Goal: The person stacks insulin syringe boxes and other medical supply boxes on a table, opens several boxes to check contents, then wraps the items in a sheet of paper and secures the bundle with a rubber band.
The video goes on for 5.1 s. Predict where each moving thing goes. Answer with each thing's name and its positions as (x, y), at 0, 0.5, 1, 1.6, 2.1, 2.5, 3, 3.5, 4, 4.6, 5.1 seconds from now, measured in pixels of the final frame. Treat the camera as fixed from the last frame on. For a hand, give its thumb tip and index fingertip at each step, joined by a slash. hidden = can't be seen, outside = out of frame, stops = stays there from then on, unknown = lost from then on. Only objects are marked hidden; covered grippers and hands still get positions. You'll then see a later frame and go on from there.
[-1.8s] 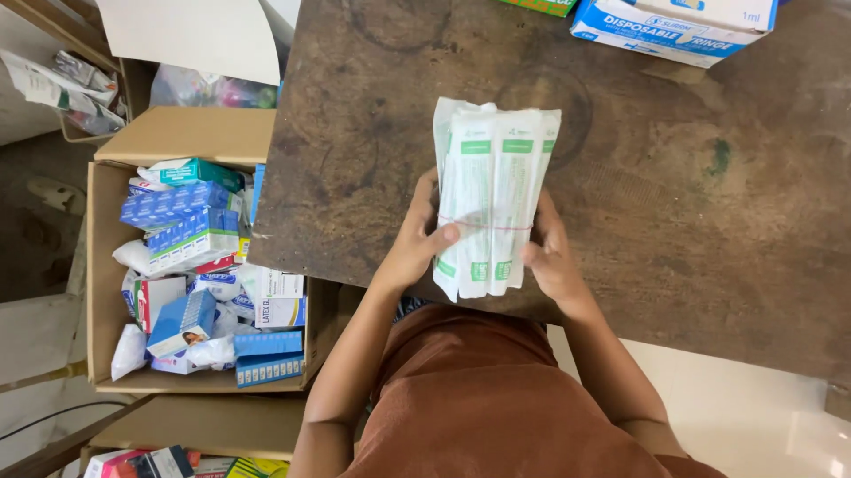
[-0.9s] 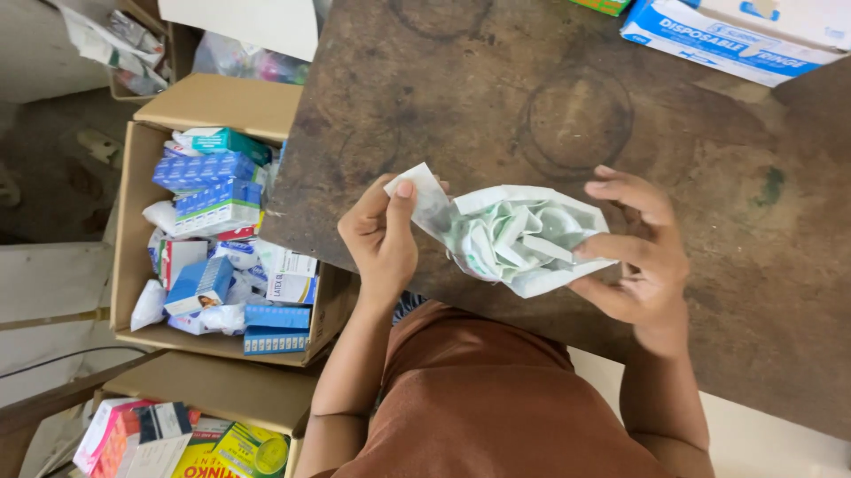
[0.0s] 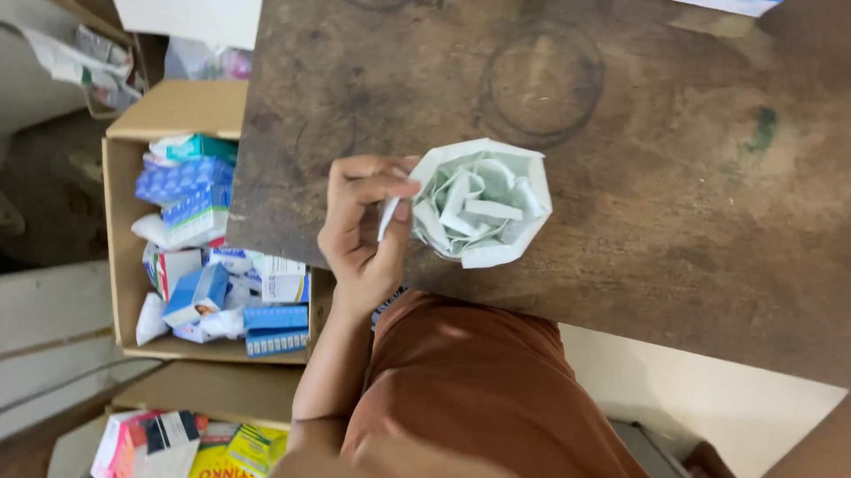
bundle of white and green syringe packets: (476, 204) (475, 215) (470, 227) (473, 231) (474, 203) (450, 187) (456, 176) (473, 217) (484, 218) (511, 209) (557, 189)
thin pink rubber band: hidden hidden hidden hidden hidden hidden hidden (479, 220) (468, 202) (475, 224) (479, 252)
left hand: (400, 199)/(409, 188) (423, 220)/(410, 199) (416, 203)/(405, 194) (403, 200)/(408, 186) (389, 223)/(385, 215) (458, 295)/(363, 166) (477, 265)/(400, 152) (480, 261)/(462, 225) (411, 188)/(408, 209) (433, 235)/(386, 250) (409, 319)/(358, 316)

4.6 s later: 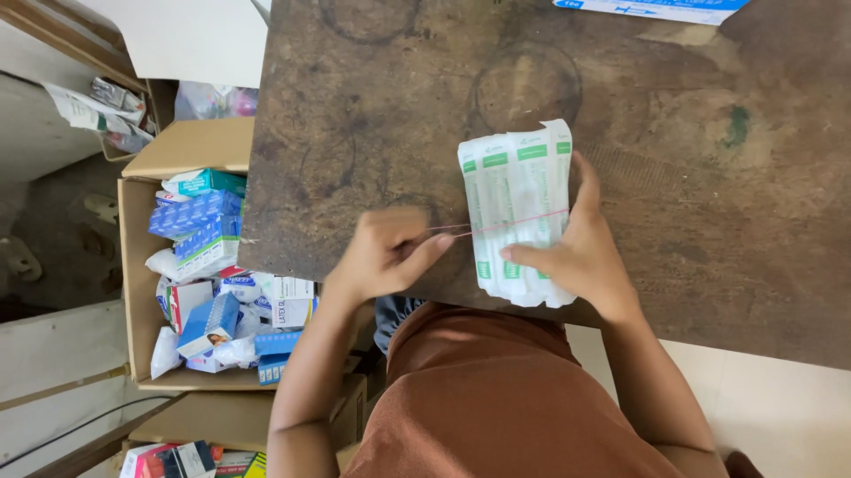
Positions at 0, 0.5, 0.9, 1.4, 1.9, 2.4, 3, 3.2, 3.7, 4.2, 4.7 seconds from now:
bundle of white and green syringe packets: (520, 212) (564, 190) (604, 178) (517, 266) (531, 200) (592, 125) (642, 102) (645, 107) (611, 114) (523, 182) (507, 193)
thin pink rubber band: (485, 227) (492, 256) (463, 228) (406, 251) (422, 204) (503, 219) (494, 160) (513, 163) (505, 137) (439, 130) (477, 156)
left hand: (445, 239)/(401, 255) (425, 325)/(377, 324) (283, 216)/(379, 198) (351, 191)/(454, 227) (353, 185)/(373, 206) (419, 268)/(433, 253) (335, 204)/(335, 145) (494, 258)/(474, 141) (290, 143)/(398, 44) (475, 182)/(476, 92) (502, 218)/(461, 151)
right hand: (504, 254)/(577, 153) (540, 236)/(574, 165) (563, 249)/(638, 149) (560, 298)/(469, 254) (576, 256)/(554, 163) (597, 169)/(603, 102) (616, 167)/(653, 89) (630, 163)/(629, 85) (602, 159)/(603, 97) (540, 233)/(539, 143) (532, 232)/(487, 158)

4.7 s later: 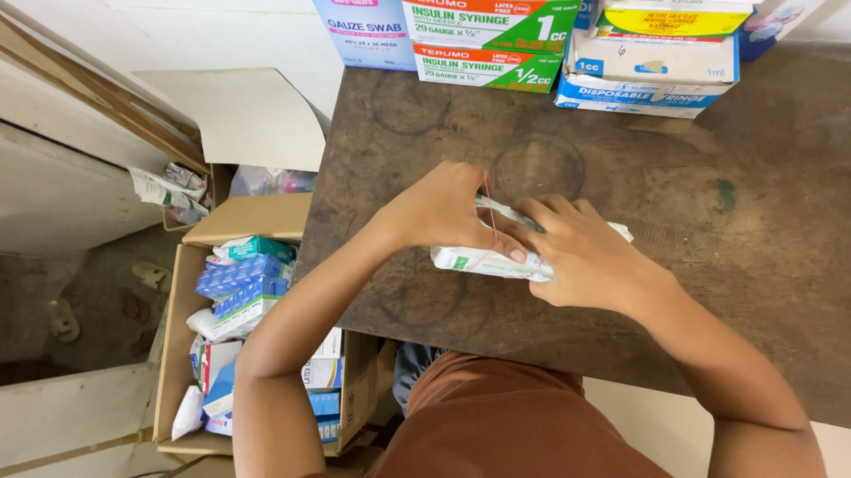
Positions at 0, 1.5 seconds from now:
bundle of white and green syringe packets: (516, 244) (513, 221)
thin pink rubber band: (491, 212) (526, 220)
left hand: (513, 261)/(477, 210) (479, 221)/(464, 214)
right hand: (539, 280)/(498, 216) (521, 265)/(526, 194)

